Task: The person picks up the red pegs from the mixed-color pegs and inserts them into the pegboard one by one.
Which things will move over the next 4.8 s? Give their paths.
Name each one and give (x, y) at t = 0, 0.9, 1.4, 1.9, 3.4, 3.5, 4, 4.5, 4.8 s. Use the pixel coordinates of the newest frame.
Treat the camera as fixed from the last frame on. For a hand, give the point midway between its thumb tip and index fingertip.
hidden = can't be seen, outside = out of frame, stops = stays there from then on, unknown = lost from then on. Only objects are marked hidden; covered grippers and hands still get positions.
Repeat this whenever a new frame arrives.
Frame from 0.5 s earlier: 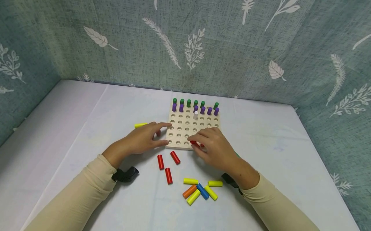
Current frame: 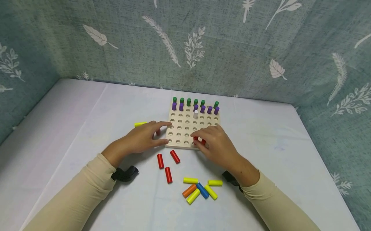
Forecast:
right hand: (188, 140) (188, 141) (189, 142) (189, 142) (190, 141) (190, 142) (189, 140) (209, 129) (218, 130)

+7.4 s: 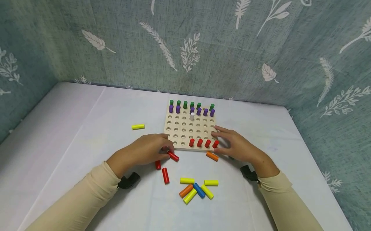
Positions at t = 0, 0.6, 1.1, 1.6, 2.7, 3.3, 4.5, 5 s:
red peg: (173, 156) (174, 149) (172, 144) (168, 139) stops
left hand: (166, 157) (166, 151) (165, 145) (163, 140) (161, 140) (161, 140) (163, 141) (160, 150)

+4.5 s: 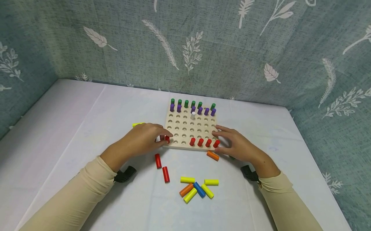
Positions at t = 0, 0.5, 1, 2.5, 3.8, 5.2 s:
red peg: (158, 161) (158, 161) (158, 160) (167, 151) (173, 135) (175, 139)
left hand: (164, 140) (161, 149) (156, 160) (161, 154) (169, 135) (170, 140)

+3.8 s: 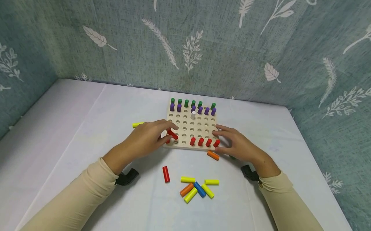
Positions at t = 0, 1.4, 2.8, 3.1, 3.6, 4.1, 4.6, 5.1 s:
left hand: (169, 135) (170, 140) (173, 140) (172, 140) (171, 146) (166, 162) (163, 168) (161, 170)

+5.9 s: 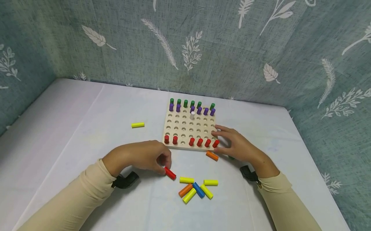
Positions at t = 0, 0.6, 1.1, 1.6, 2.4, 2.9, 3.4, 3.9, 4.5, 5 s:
red peg: (170, 173) (174, 163) (181, 148) (180, 139) (181, 139) stops
left hand: (161, 171) (166, 163) (173, 149) (173, 139) (176, 140) stops

